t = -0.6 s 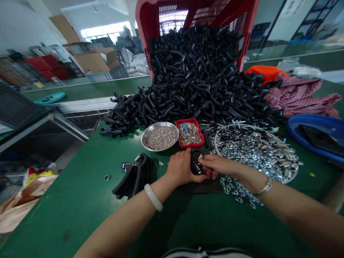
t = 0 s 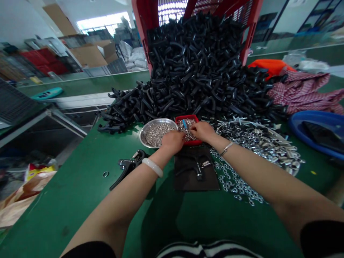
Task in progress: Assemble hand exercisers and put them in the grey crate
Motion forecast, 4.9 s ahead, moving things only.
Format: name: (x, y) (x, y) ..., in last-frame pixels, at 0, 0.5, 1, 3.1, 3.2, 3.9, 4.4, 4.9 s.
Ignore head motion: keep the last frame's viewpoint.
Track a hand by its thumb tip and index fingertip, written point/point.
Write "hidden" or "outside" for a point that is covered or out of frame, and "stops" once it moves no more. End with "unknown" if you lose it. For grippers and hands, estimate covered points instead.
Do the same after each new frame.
black hand exerciser: (195, 168) (195, 168) (195, 168) (196, 166) (195, 165) (194, 165) (202, 159) (195, 164)
wooden-handled hammer: (338, 195) (338, 195) (338, 195) (297, 193) (250, 179) outside outside outside
left hand: (187, 140)/(185, 138) (186, 133)/(184, 133) (196, 148)/(197, 149) (202, 184)/(196, 149) (201, 184)/(196, 150) (199, 180)/(191, 158) (200, 155)/(197, 159) (193, 153)/(186, 150)
right hand: (191, 131)/(191, 132) (193, 133)/(197, 134) (213, 158)/(212, 160) (283, 210)/(287, 187) (261, 208)/(259, 183) (333, 209)/outside (214, 160)/(207, 155) (204, 156)/(204, 157)

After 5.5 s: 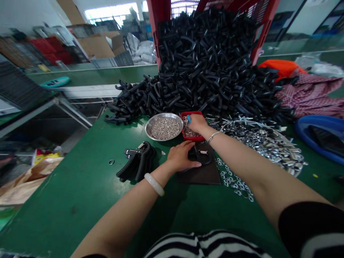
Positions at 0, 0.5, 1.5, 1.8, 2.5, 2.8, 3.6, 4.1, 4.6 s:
small blue tool: (189, 119) (210, 112) (217, 144) (220, 143) (192, 117) stops
right hand: (188, 124)/(190, 123) (201, 122)/(202, 121) (204, 148)/(205, 148) (208, 144)/(210, 146) (178, 127)/(178, 127) (171, 129)/(172, 129) (205, 142)/(202, 141) (210, 149)/(206, 147) (211, 153)/(204, 151)

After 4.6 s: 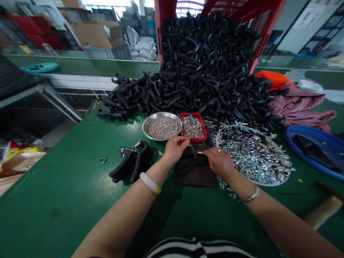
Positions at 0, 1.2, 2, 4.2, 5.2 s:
wooden-handled hammer: (324, 211) (324, 211) (324, 211) hidden (237, 170)
left hand: (188, 140)/(189, 140) (196, 144)/(195, 147) (186, 148)/(189, 146) (196, 171)/(199, 158) (194, 169)/(197, 158)
right hand: (209, 155)/(203, 153) (200, 148)/(198, 149) (199, 159)/(196, 159) unknown

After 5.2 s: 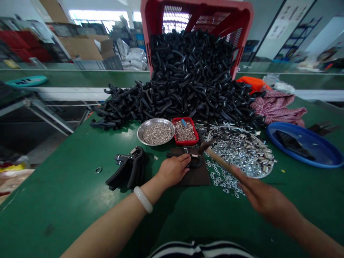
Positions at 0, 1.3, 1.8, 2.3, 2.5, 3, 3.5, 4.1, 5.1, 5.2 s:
black hand exerciser: (190, 159) (188, 160) (128, 155) (128, 158) stops
wooden-handled hammer: (226, 166) (219, 162) (252, 171) (308, 186) stops
black hand exerciser: hidden hidden hidden (201, 137) (201, 137) (207, 127) (200, 150) (202, 155) (214, 145) (213, 144)
left hand: (188, 169)/(191, 158) (187, 170)/(181, 153) (135, 162)/(123, 152) (159, 138)/(155, 136) (198, 135)/(195, 132) (209, 124)/(211, 118) (209, 153)/(206, 153) (210, 157)/(206, 156) (221, 149)/(220, 147) (223, 146)/(222, 146)
right hand: (246, 182)/(241, 162) (230, 182)/(221, 164) unknown

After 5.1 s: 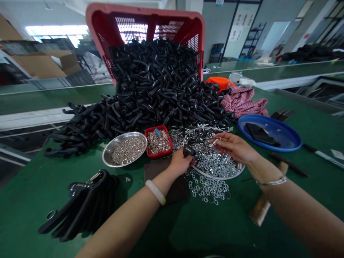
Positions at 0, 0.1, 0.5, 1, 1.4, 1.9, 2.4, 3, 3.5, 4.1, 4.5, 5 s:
black hand exerciser: (188, 152) (185, 152) (175, 162) (170, 167) (170, 168) (174, 181) (174, 186) (163, 175) (167, 176) (171, 180) (167, 175) (167, 177)
small metal spring: (216, 141) (214, 146) (196, 160) (185, 162) (186, 166) (185, 158) (182, 168) hidden hidden hidden hidden hidden
left hand: (194, 155)/(193, 154) (195, 153)/(194, 152) (187, 162)/(187, 159) (183, 169)/(181, 164) (182, 169)/(181, 165) (182, 177)/(185, 173) (182, 190)/(184, 184) (164, 163)/(169, 166) (168, 162)/(172, 166) (172, 165)/(176, 172) (169, 159)/(171, 164) (169, 160)/(171, 165)
right hand: (217, 142)/(215, 138) (215, 146)/(211, 141) (194, 166)/(193, 157) (186, 164)/(185, 160) (187, 165)/(187, 163) (181, 163)/(179, 158) (178, 165)/(180, 165) (204, 184)/(203, 184) (203, 187)/(202, 187) (177, 171)/(173, 163) (188, 142)/(187, 143) (192, 137)/(191, 136)

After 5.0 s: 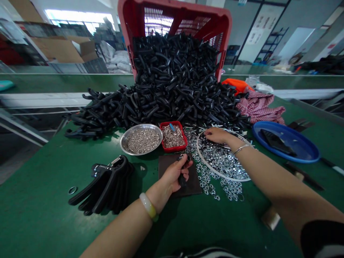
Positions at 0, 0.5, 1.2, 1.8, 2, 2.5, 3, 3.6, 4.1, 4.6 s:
black hand exerciser: (183, 171) (182, 172) (181, 171) (177, 165) (176, 170) (177, 171) (179, 159) (177, 160) (177, 165) (181, 168)
small metal spring: hidden hidden hidden (174, 149) (177, 151) (177, 153) (173, 150) (172, 154) (173, 156) (188, 166)
left hand: (187, 155)/(187, 160) (187, 156)/(187, 161) (183, 156)/(188, 163) (174, 158)/(180, 159) (175, 168)/(182, 166) (173, 174)/(180, 171) (181, 157)/(179, 158) (180, 156)/(177, 161) (186, 165)/(179, 164) (186, 180)/(181, 164)
right hand: (206, 136)/(204, 135) (202, 139)/(204, 138) (192, 150)/(195, 157) (185, 171)/(182, 158) (183, 184)/(181, 173) (186, 188)/(182, 178) (186, 155)/(189, 173) (183, 158)/(185, 167) (186, 157)/(187, 178) (187, 167)/(185, 163)

